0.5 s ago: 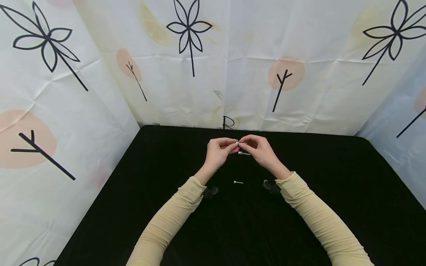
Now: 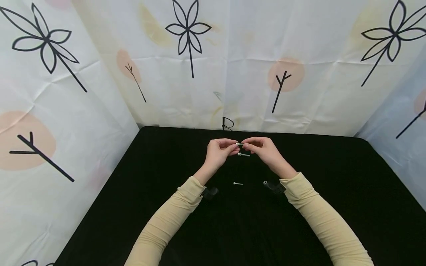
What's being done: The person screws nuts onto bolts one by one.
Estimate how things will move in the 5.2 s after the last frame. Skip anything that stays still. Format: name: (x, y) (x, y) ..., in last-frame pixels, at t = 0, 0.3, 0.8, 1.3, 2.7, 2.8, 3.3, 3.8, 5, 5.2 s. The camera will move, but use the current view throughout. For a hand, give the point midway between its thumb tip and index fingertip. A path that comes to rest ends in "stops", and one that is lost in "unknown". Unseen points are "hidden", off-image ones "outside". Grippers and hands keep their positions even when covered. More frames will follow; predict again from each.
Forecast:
silver bolt with nut: (240, 144) (244, 149) (243, 158) stops
small silver bolt: (238, 183) (238, 183) (238, 183) (238, 183) (238, 183) (238, 183) (238, 184) (238, 184) (244, 151) (243, 150)
small silver nut: (265, 183) (265, 183) (265, 183) (265, 183) (265, 183) (265, 183) (265, 183) (265, 182) (248, 152) (247, 151)
left hand: (237, 144) (240, 148) (240, 158) (239, 160) (234, 172) (234, 173) (235, 181) (236, 185) (240, 151) (239, 150)
right hand: (243, 144) (247, 149) (248, 158) (247, 160) (268, 171) (268, 174) (266, 184) (265, 184) (249, 151) (247, 151)

